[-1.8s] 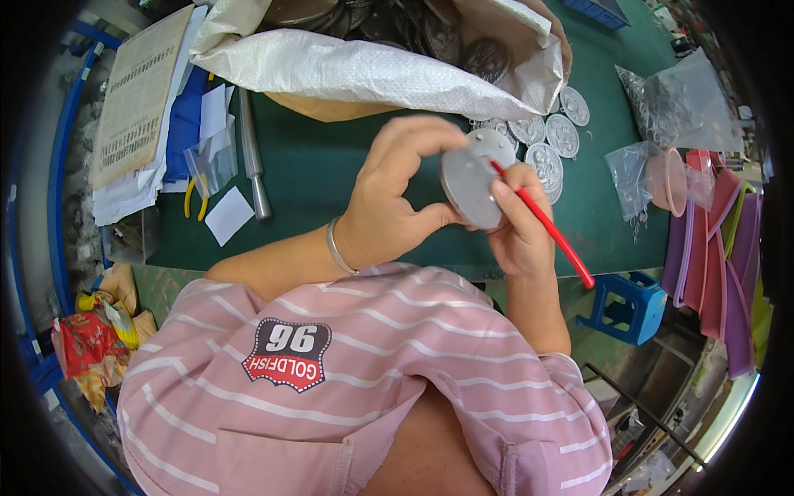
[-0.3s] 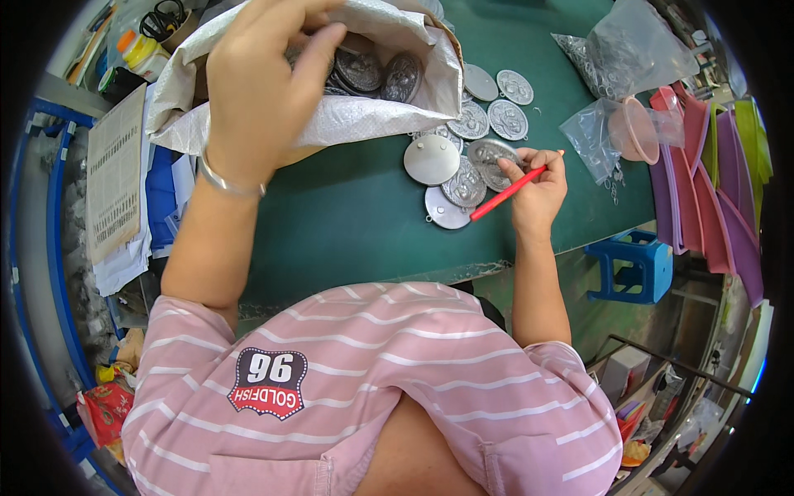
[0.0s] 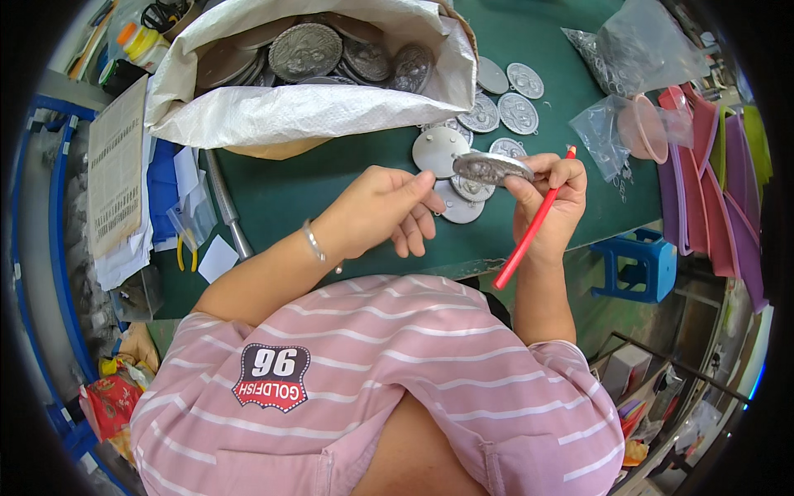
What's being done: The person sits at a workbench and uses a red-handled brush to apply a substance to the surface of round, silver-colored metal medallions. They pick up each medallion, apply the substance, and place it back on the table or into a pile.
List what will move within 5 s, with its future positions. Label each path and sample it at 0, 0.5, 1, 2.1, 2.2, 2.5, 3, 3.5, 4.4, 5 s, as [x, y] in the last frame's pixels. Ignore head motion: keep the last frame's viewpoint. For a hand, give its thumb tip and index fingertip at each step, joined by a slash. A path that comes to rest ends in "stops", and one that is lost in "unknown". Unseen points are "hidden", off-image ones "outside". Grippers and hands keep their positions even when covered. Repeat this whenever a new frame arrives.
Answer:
red-handled brush: [531, 228] [509, 232] [506, 247] [532, 255] [532, 255] [527, 258] [482, 241] [532, 222] [536, 238] [524, 228]
round silver medallion: [493, 169] [450, 202] [441, 191] [427, 198] [426, 198] [424, 198] [411, 194] [439, 185] [423, 164] [426, 174]
left hand: [429, 174]/[438, 211] [425, 186]/[435, 199] [418, 202]/[408, 189] [411, 197]/[415, 188] [411, 197]/[415, 188] [410, 195]/[415, 189] [406, 193]/[407, 147] [405, 194]/[406, 184] [391, 178]/[392, 169] [393, 187]/[395, 178]
right hand: [508, 180]/[552, 181] [478, 197]/[517, 180] [469, 201]/[512, 204] [497, 219]/[490, 227] [493, 217]/[487, 226] [474, 219]/[471, 223] [428, 205]/[446, 197] [478, 190]/[511, 182] [514, 186]/[507, 153] [467, 189]/[468, 195]

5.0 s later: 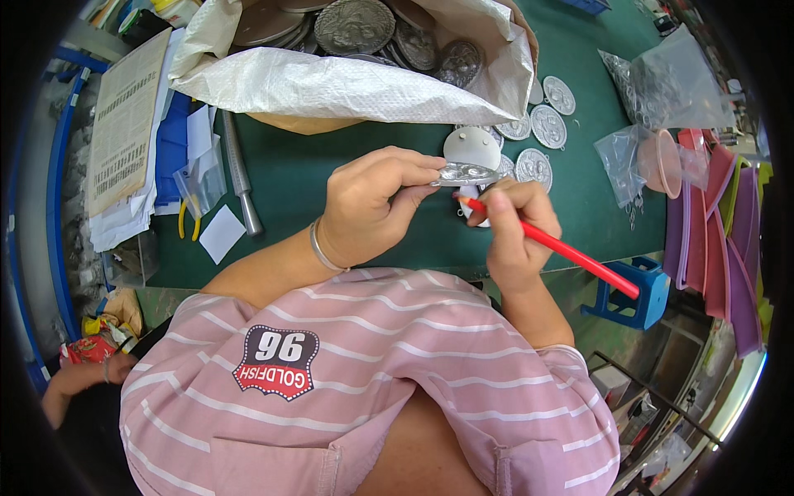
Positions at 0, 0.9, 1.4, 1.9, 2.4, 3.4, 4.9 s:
red-handled brush: [552, 244] [554, 231] [542, 247] [534, 255] [541, 263] [544, 244] [600, 261]
round silver medallion: [464, 175] [460, 186] [475, 193] [473, 189] [464, 202] [454, 213] [493, 142]
left hand: [427, 182]/[432, 174] [430, 170]/[433, 150] [417, 162]/[440, 153] [442, 180]/[452, 157] [453, 204]/[456, 189] [446, 212]/[447, 198] [495, 130]/[503, 76]
right hand: [502, 197]/[502, 202] [518, 186]/[526, 167] [479, 251]/[545, 195] [470, 250]/[536, 209] [488, 208]/[491, 214] [488, 188]/[491, 195] [598, 199]/[587, 205]

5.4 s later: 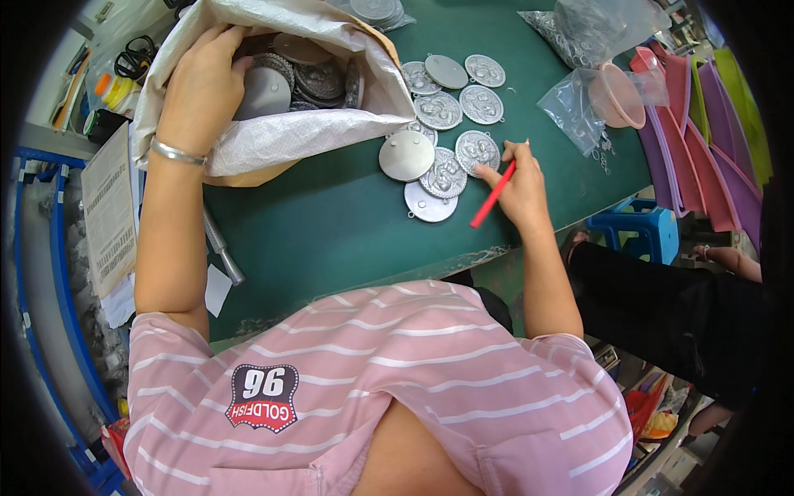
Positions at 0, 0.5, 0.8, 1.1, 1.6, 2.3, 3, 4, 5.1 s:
red-handled brush: [495, 193] [513, 164] [527, 209] [518, 213] [500, 214] [466, 219] [500, 204] [513, 178] [503, 227]
round silver medallion: [476, 153] [483, 163] [455, 177] [439, 185] [427, 188] [402, 186] [391, 189] [381, 184] [379, 181]
left hand: [240, 52]/[250, 28] [411, 191]/[420, 181] [404, 179]/[419, 214] [399, 179]/[421, 220] [386, 177]/[405, 201] [390, 210]/[385, 188] [380, 204]/[377, 189] [368, 202]/[366, 182] [356, 182]/[373, 188]
right hand: [481, 170]/[510, 160] [494, 146]/[519, 141] [485, 167]/[523, 164] [474, 172]/[507, 170] [464, 188]/[486, 181] [434, 181]/[462, 172] [447, 165]/[439, 186] [475, 128]/[454, 138] [455, 152]/[446, 136]

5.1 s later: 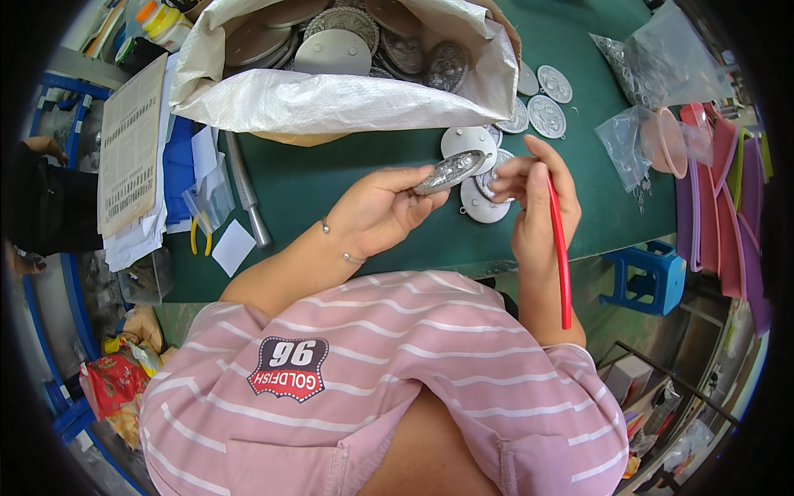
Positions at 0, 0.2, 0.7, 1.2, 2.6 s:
red-handled brush: [561, 248] [562, 247] [557, 226] [567, 222] [535, 233]
round silver medallion: [449, 172] [448, 172] [456, 171] [462, 183] [345, 51]
round silver medallion: [468, 143] [468, 143] [468, 143] [468, 143] [484, 189]
left hand: [422, 166]/[438, 177] [420, 165]/[438, 174] [435, 171]/[441, 150] [422, 189]/[451, 145] [451, 223]/[444, 170]
right hand: [534, 164]/[525, 144] [536, 194]/[521, 184] [533, 154]/[509, 161] [509, 186]/[520, 172] [505, 188]/[539, 185]

